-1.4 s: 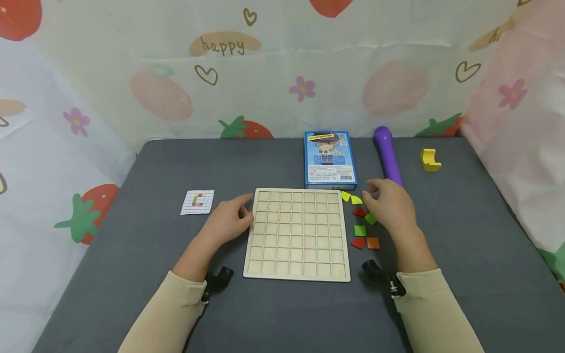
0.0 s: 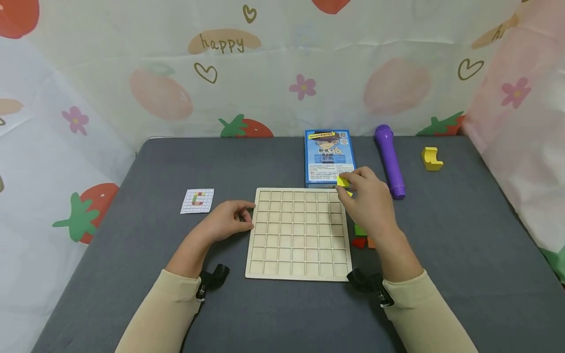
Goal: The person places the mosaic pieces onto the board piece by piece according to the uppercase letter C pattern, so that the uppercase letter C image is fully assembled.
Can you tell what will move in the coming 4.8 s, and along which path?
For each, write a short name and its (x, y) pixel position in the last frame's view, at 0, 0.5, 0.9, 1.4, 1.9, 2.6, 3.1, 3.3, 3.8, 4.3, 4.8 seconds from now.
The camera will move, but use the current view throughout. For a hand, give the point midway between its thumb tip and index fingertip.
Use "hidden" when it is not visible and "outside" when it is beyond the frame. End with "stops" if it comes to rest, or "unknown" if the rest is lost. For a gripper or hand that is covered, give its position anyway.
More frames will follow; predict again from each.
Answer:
yellow quarter-circle tile: (343, 182) (317, 197) (314, 206) stops
red square tile: hidden (386, 205) (386, 205) (386, 205) (386, 205) (386, 203) (386, 203) (385, 203) (370, 183) (326, 190) (300, 212)
right hand: (333, 182) (309, 198) (305, 206) (304, 209) (312, 197) (361, 198) (376, 202) (376, 203) (360, 187) (320, 192) (296, 210)

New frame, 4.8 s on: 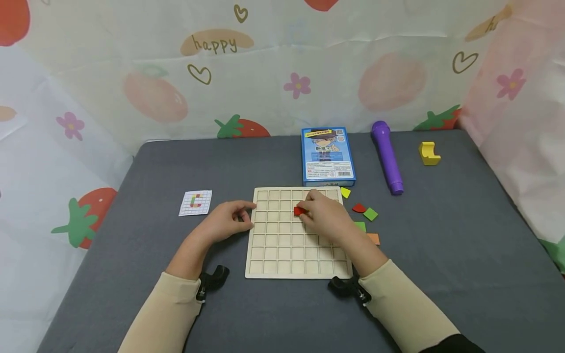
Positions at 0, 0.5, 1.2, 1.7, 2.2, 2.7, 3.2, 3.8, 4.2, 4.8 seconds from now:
yellow quarter-circle tile: (345, 192) (345, 192) (345, 193) (348, 192) (348, 193) (348, 193) (347, 194) (342, 180) (322, 181) (292, 191)
right hand: (294, 209) (293, 207) (338, 193) (341, 192) (340, 193) (341, 193) (341, 194) (336, 182) (318, 182) (289, 191)

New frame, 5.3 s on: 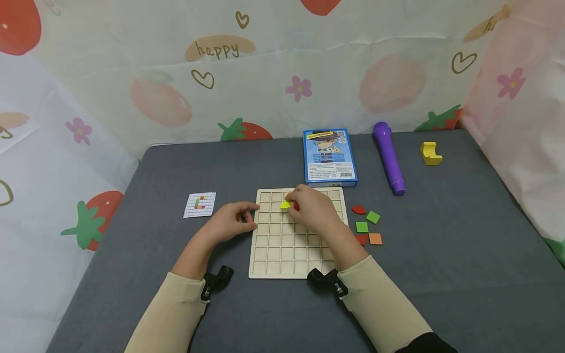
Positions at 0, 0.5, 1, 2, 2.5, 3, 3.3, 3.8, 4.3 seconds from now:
green square tile: (373, 217) (373, 217) (373, 217) (373, 217) (373, 217) (372, 218) (372, 215) (363, 206) (328, 200)
right hand: (285, 202) (284, 206) (285, 205) (295, 200) (328, 197) (359, 208) (365, 217) (354, 208) (323, 201)

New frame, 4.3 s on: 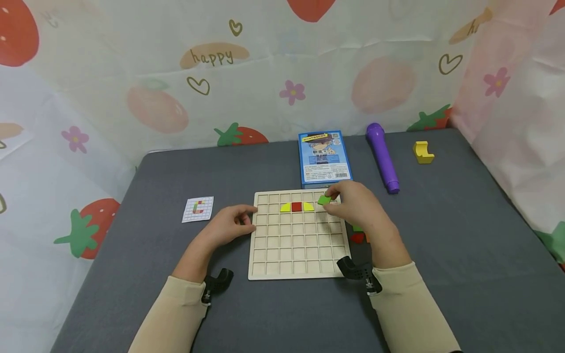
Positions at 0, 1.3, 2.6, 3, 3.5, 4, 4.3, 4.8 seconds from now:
green square tile: (324, 200) (285, 219) stops
green square tile: (358, 228) (358, 228) (356, 226) (356, 221) (348, 201) (323, 199) (304, 209) (287, 230)
right hand: (319, 201) (282, 220) (347, 222) (350, 220) (338, 203) (318, 201) (299, 209) (284, 229)

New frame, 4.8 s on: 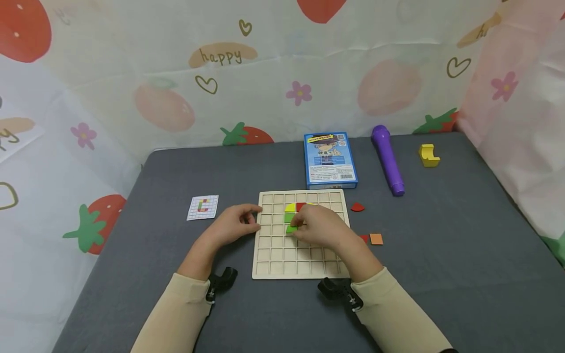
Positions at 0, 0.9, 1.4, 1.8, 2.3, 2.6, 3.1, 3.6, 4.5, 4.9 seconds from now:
red quarter-circle tile: (358, 207) (358, 207) (357, 205) (357, 203) (357, 201) (344, 192) (304, 215) (292, 241) stops
right hand: (288, 228) (287, 229) (310, 206) (342, 202) (348, 202) (335, 196) (300, 216) (289, 242) (294, 237) (329, 226)

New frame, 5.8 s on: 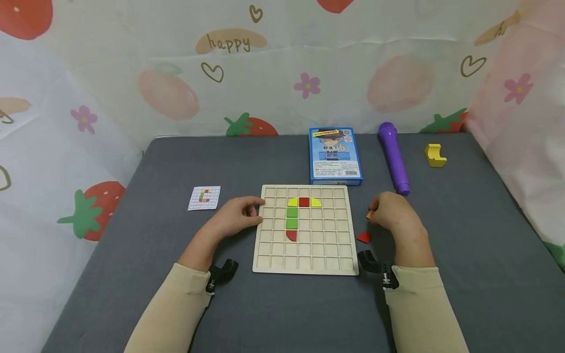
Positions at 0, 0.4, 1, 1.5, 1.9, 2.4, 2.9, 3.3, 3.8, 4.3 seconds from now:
orange square tile: (370, 215) (346, 201) (308, 226) (303, 238) stops
red quarter-circle tile: (364, 237) (364, 237) (364, 237) (364, 237) (364, 237) (364, 237) (359, 225) (355, 216) (359, 210) (332, 218)
right hand: (362, 214) (338, 203) (303, 227) (302, 237) (301, 234) (337, 221) (349, 222) (346, 216) (350, 211) (325, 220)

